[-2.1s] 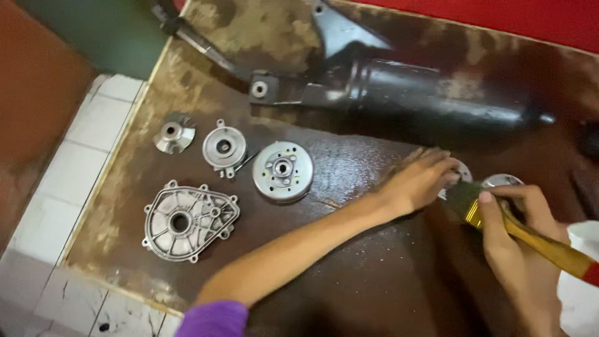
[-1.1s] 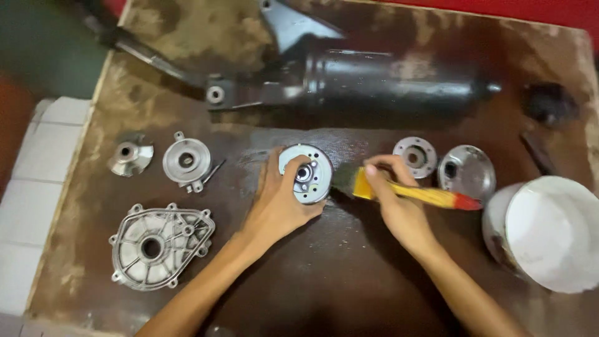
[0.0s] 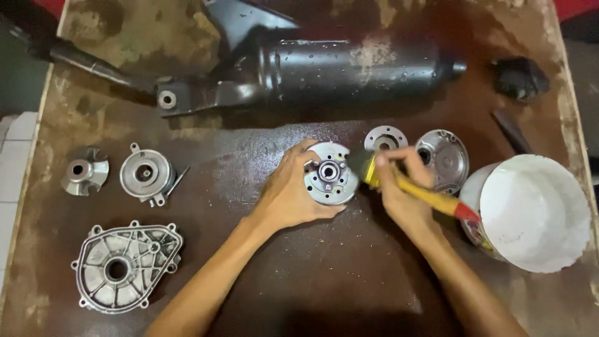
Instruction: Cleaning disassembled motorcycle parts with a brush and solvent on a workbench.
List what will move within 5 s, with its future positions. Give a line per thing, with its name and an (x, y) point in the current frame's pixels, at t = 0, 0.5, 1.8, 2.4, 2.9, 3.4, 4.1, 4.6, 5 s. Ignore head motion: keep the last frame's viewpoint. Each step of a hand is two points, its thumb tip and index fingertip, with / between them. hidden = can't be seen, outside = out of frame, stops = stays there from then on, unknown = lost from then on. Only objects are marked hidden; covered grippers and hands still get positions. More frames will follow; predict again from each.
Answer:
yellow paintbrush with red tip: (414, 189) (409, 202) (405, 208) (404, 198) (404, 206) (404, 208) (407, 204) (403, 210) (411, 191)
left hand: (336, 213)/(316, 157) (330, 216)/(314, 155) (331, 219)/(316, 150) stops
right hand: (378, 159)/(381, 160) (374, 174)/(375, 177) (371, 187)/(371, 190) (370, 177)/(372, 178) (370, 178)/(371, 180) (368, 191)/(368, 194) (371, 183)/(372, 185) (367, 195)/(368, 198) (378, 169)/(377, 171)

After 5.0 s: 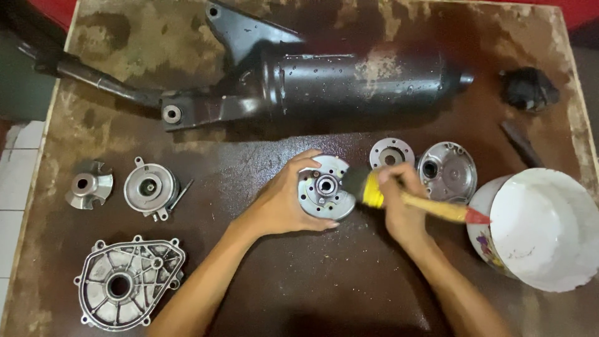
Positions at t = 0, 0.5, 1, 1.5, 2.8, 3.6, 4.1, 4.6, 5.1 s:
yellow paintbrush with red tip: (416, 201) (413, 209) (414, 209) (413, 214) (410, 209) (418, 205) (418, 203) (417, 204) (415, 214)
left hand: (330, 232)/(315, 162) (329, 232)/(314, 160) (330, 233)/(316, 161) (330, 230)/(319, 169) (330, 230)/(321, 169) (330, 231)/(320, 169) (331, 231)/(320, 169) (330, 232)/(321, 170) (345, 233)/(325, 190)
right hand: (382, 179)/(381, 180) (376, 183)/(374, 186) (378, 184)/(378, 187) (378, 192)/(380, 192) (374, 196)/(375, 200) (384, 181)/(383, 180) (384, 177)/(383, 178) (382, 179)/(381, 179) (381, 190)/(381, 192)

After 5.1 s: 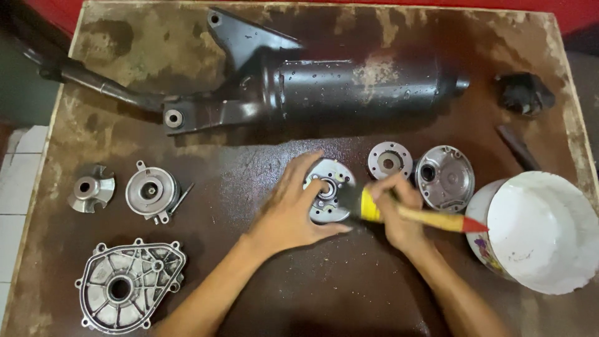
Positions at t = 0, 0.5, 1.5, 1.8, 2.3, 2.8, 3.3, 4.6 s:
yellow paintbrush with red tip: (412, 214) (411, 220) (404, 213) (410, 204) (411, 206) (411, 209) (408, 213) (414, 200)
left hand: (343, 233)/(323, 192) (355, 227)/(320, 188) (318, 232)/(308, 171) (317, 231)/(309, 168) (317, 236)/(315, 178) (323, 238)/(311, 172) stops
right hand: (378, 191)/(378, 194) (373, 198)/(375, 201) (368, 197)/(368, 198) (376, 179)/(374, 178) (378, 185)/(377, 187) (376, 190)/(376, 193) (370, 198)/(371, 201) (380, 175)/(377, 177)

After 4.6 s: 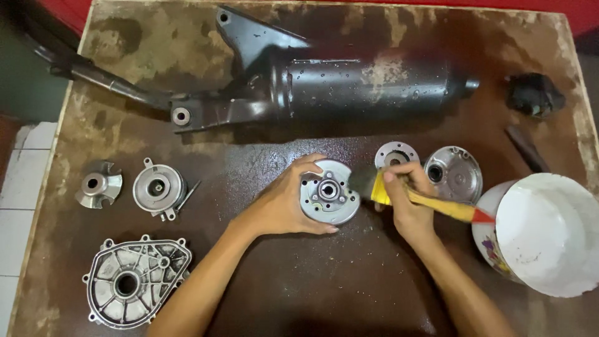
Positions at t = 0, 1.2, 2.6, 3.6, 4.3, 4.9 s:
yellow paintbrush with red tip: (421, 200) (421, 198) (419, 205) (420, 203) (418, 212) (411, 215)
left hand: (329, 237)/(319, 169) (328, 236)/(319, 168) (328, 237)/(320, 171) (328, 238)/(320, 172) (337, 233)/(326, 191) (343, 228)/(332, 190)
right hand: (387, 174)/(384, 176) (389, 174)/(387, 175) (382, 189)/(382, 193) (387, 181)/(385, 182) (381, 189)/(381, 193) (369, 201)/(371, 200)

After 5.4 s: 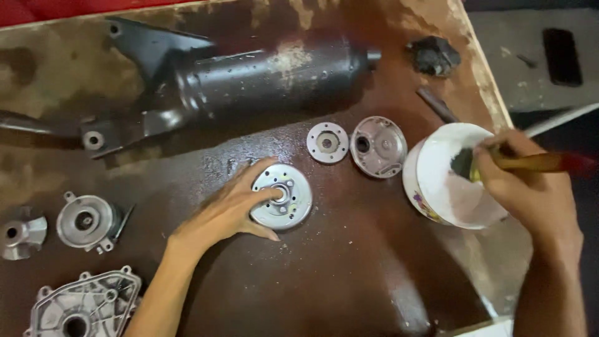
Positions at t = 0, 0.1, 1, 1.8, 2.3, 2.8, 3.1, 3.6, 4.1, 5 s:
yellow paintbrush with red tip: (522, 164) (501, 171) (359, 187) (329, 161) (290, 166) (320, 176) (358, 178) (364, 193) (360, 197) (363, 161)
round silver flywheel with holes: (281, 196) (283, 196) (278, 191) (277, 193) (279, 195) (277, 194) (277, 194) (281, 194) (281, 196) (281, 183)
left hand: (276, 243)/(279, 196) (278, 235)/(272, 182) (253, 165)/(265, 160) (223, 163)/(239, 147) (202, 167)/(223, 142) (203, 166)/(230, 143) (207, 166)/(233, 146) (262, 175)/(267, 167) (290, 253)/(282, 194) (292, 191)/(277, 182)
right hand: (476, 154)/(482, 151) (467, 167)/(474, 160) (316, 182)/(318, 183) (288, 163)/(289, 164) (257, 174)/(259, 175) (278, 172)/(278, 171) (318, 166)/(315, 164) (322, 177)/(322, 176) (322, 192)/(320, 190) (335, 142)/(329, 137)

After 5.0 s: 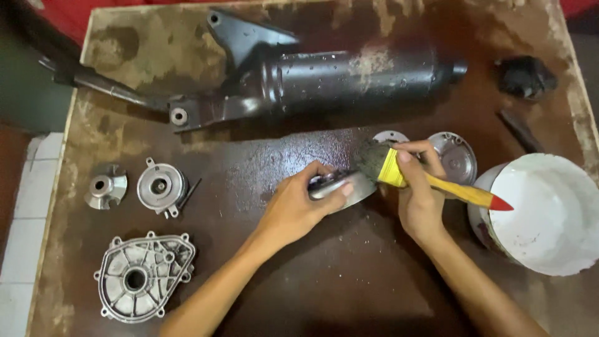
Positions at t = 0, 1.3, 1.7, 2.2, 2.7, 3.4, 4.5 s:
yellow paintbrush with red tip: (431, 181) (360, 200) (454, 212) (589, 206) (360, 186) (352, 176) (377, 166)
left hand: (352, 198)/(335, 186) (342, 232)/(331, 155) (341, 233)/(330, 157) (342, 235)/(328, 156) (341, 236)/(320, 151) stops
right hand: (404, 157)/(398, 151) (347, 194)/(349, 183) (401, 182)/(402, 173) (544, 192)/(554, 196) (325, 181)/(332, 178) (320, 182)/(320, 181) (342, 179)/(345, 177)

